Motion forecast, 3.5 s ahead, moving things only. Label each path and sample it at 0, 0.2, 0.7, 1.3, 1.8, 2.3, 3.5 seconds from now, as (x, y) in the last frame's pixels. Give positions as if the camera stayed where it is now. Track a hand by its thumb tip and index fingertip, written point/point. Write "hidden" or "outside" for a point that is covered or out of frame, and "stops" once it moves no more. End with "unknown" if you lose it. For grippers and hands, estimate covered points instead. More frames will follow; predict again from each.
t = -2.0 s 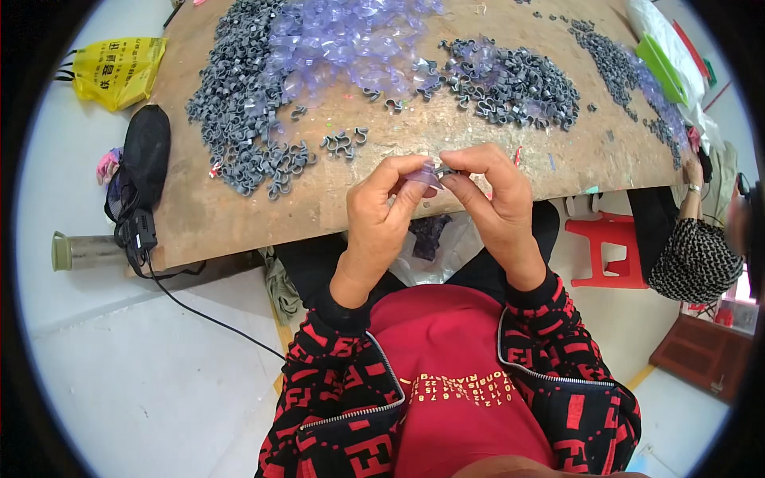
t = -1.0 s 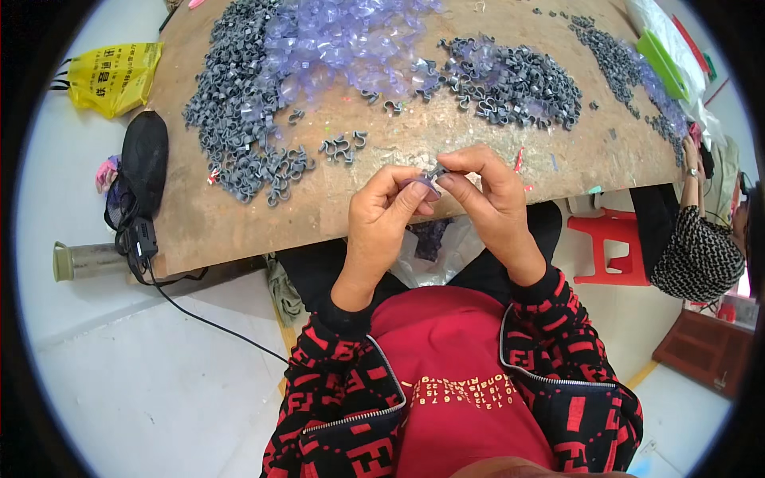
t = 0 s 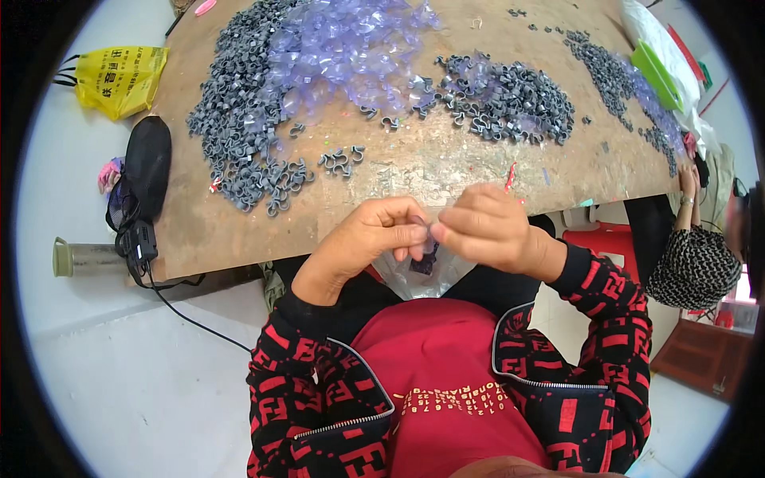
translucent purple plastic piece: (427, 232) (419, 215) (414, 217) (425, 196) (422, 189) (430, 201) (418, 206)
gray plastic clip: (433, 208) (433, 214) (432, 201) (430, 188) (429, 184) (438, 194) (426, 208)
left hand: (424, 223)/(427, 225) (421, 221)/(422, 225) (414, 214)/(417, 218) (417, 201)/(415, 197) (416, 194)/(416, 188) (412, 200)/(426, 186) (415, 218)/(413, 201)
right hand: (453, 221)/(448, 214) (446, 219)/(441, 210) (443, 215)/(434, 207) (441, 196)/(437, 183) (442, 189)/(436, 179) (447, 196)/(433, 176) (433, 214)/(432, 199)

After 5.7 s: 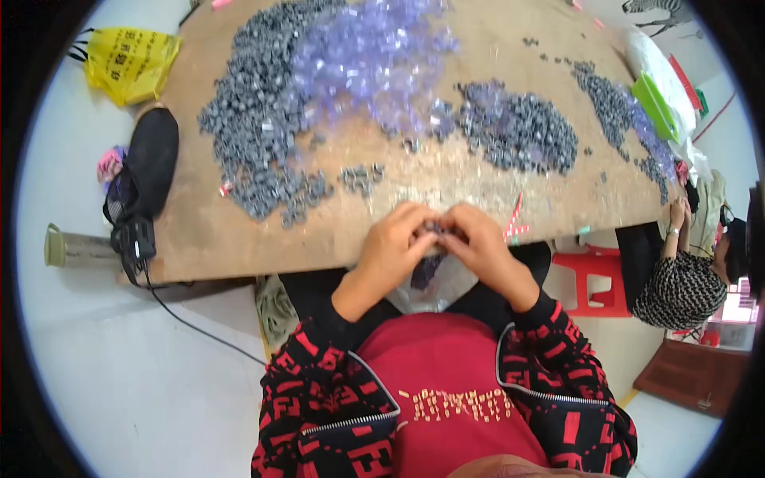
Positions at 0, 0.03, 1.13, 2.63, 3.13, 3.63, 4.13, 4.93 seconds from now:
translucent purple plastic piece: hidden hidden hidden (482, 201) (486, 211) (478, 214) (474, 223) (475, 227)
gray plastic clip: (410, 146) (410, 146) hidden (498, 193) (501, 200) (508, 203) (508, 209) (496, 220)
left hand: (431, 238)/(435, 222) (431, 240)/(436, 223) (395, 126)/(398, 112) (473, 207)/(470, 190) (483, 213)/(479, 190) (470, 216)/(470, 206) (473, 223)/(476, 213) (471, 224)/(471, 212)
right hand: (444, 240)/(446, 229) (444, 243)/(446, 229) (443, 195)/(438, 186) (502, 194)/(502, 183) (508, 205)/(502, 181) (513, 213)/(509, 181) (509, 217)/(510, 189) (494, 230)/(494, 206)

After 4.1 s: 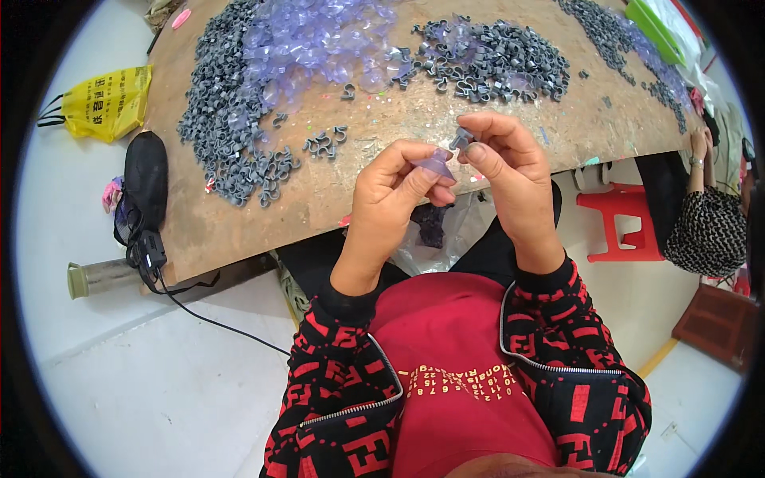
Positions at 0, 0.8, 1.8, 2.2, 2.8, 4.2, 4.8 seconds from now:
translucent purple plastic piece: (435, 165) (437, 169) (418, 158) (423, 159) (431, 160) (432, 184) (438, 185)
gray plastic clip: (461, 140) (449, 155) (458, 150) (461, 148) (447, 149) (446, 178) (450, 170)
left hand: (432, 165)/(438, 153) (429, 166)/(430, 153) (413, 156)/(426, 154) (419, 161)/(431, 154) (422, 162)/(434, 153) (419, 172)/(424, 191) (432, 184)/(425, 174)
right hand: (472, 150)/(467, 118) (457, 167)/(451, 141) (454, 176)/(434, 156) (471, 156)/(464, 117) (458, 159)/(448, 134) (455, 175)/(445, 161) (451, 184)/(445, 169)

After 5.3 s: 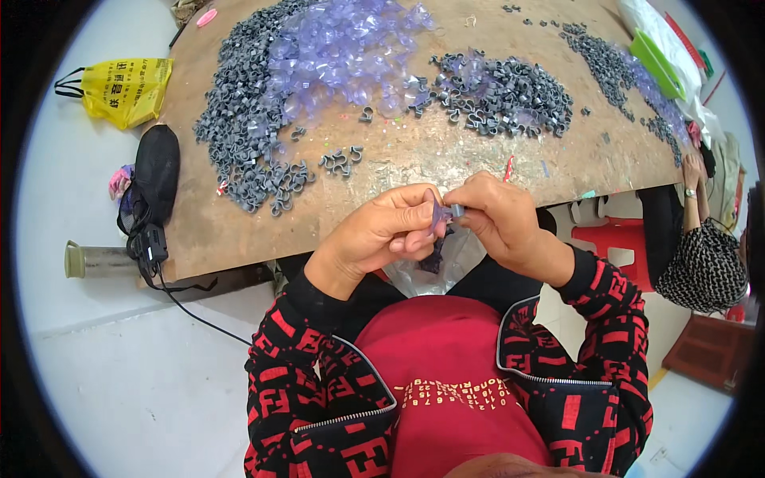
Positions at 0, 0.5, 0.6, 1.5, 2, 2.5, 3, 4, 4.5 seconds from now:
translucent purple plastic piece: (438, 213) (427, 181) (427, 176) (426, 197) hidden hidden hidden hidden hidden
gray plastic clip: (455, 212) (439, 178) (436, 177) (434, 194) (434, 191) (433, 188) (432, 185) hidden hidden
left hand: (430, 202)/(436, 224) (423, 181)/(421, 185) (411, 175)/(415, 168) (423, 205)/(425, 187) (428, 198)/(430, 188) (430, 202)/(436, 190) (427, 193)/(430, 182) (431, 263)/(434, 240) (425, 232)/(431, 214)
right hand: (455, 222)/(450, 201) (447, 191)/(433, 165) (445, 185)/(435, 164) (438, 201)/(439, 187) (444, 197)/(449, 190) (445, 198)/(450, 189) (441, 191)/(445, 184) (444, 130)/(434, 118) (438, 115)/(430, 106)

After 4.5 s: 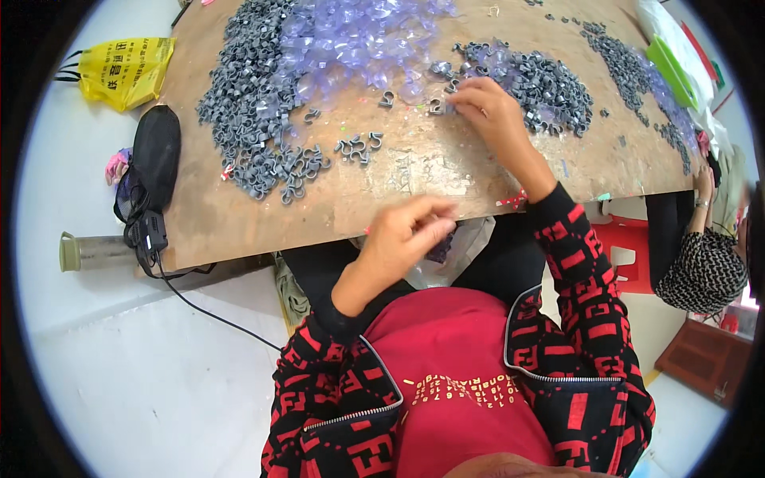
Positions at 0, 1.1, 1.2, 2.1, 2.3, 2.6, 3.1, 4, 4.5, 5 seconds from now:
translucent purple plastic piece: hidden (376, 171) (377, 172) (387, 174) (394, 184) (391, 186) (401, 170) (448, 181) (445, 188) (449, 191)
gray plastic clip: (436, 106) (436, 106) (436, 106) (436, 106) (436, 106) (433, 112) (448, 133) (485, 162) (472, 188) (470, 187)
left hand: (444, 227)/(451, 208) (372, 179)/(369, 166) (372, 179)/(370, 166) (387, 180)/(383, 168) (392, 187)/(389, 175) (392, 187)/(394, 171) (398, 174)/(400, 158) (442, 185)/(444, 168) (440, 189)/(438, 173) (449, 194)/(447, 178)
right hand: (461, 105)/(454, 96) (469, 199)/(460, 189) (471, 199)/(462, 189) (470, 166)/(460, 147) (454, 144)/(444, 119) (444, 118)/(433, 99) (454, 135)/(448, 125) (484, 175)/(480, 152) (478, 197)/(475, 172) (475, 196)/(473, 173)

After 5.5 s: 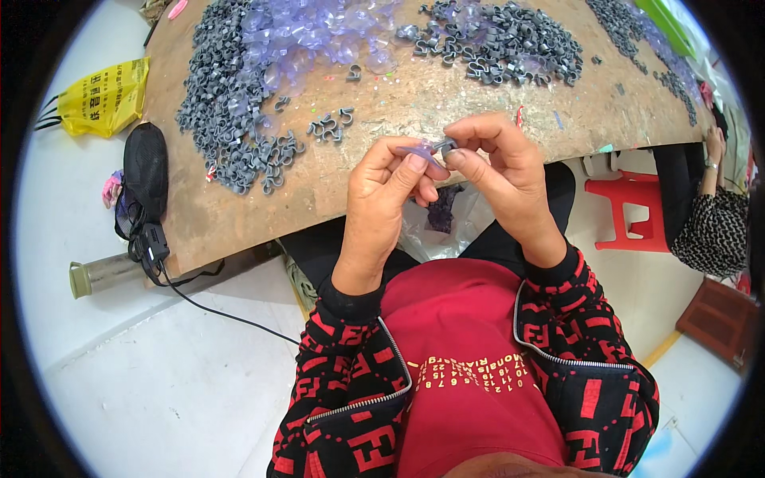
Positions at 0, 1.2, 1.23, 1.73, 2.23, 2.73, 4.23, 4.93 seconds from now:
translucent purple plastic piece: (422, 154) (425, 164) (425, 164) (437, 166) (437, 170) (435, 164) (437, 154) hidden
gray plastic clip: (448, 147) hidden hidden (456, 158) (450, 161) (444, 163) (447, 149) hidden
left hand: (415, 154)/(424, 146) (420, 164)/(422, 153) (421, 164)/(423, 153) (432, 170)/(433, 155) (427, 170)/(429, 162) (434, 169)/(439, 166) (438, 165)/(432, 146) (449, 167)/(448, 159)
right hand: (456, 157)/(452, 130) (458, 178)/(432, 157) (457, 178)/(433, 157) (464, 167)/(456, 143) (459, 169)/(452, 158) (464, 173)/(455, 157) (455, 156)/(453, 142) (460, 161)/(462, 152)

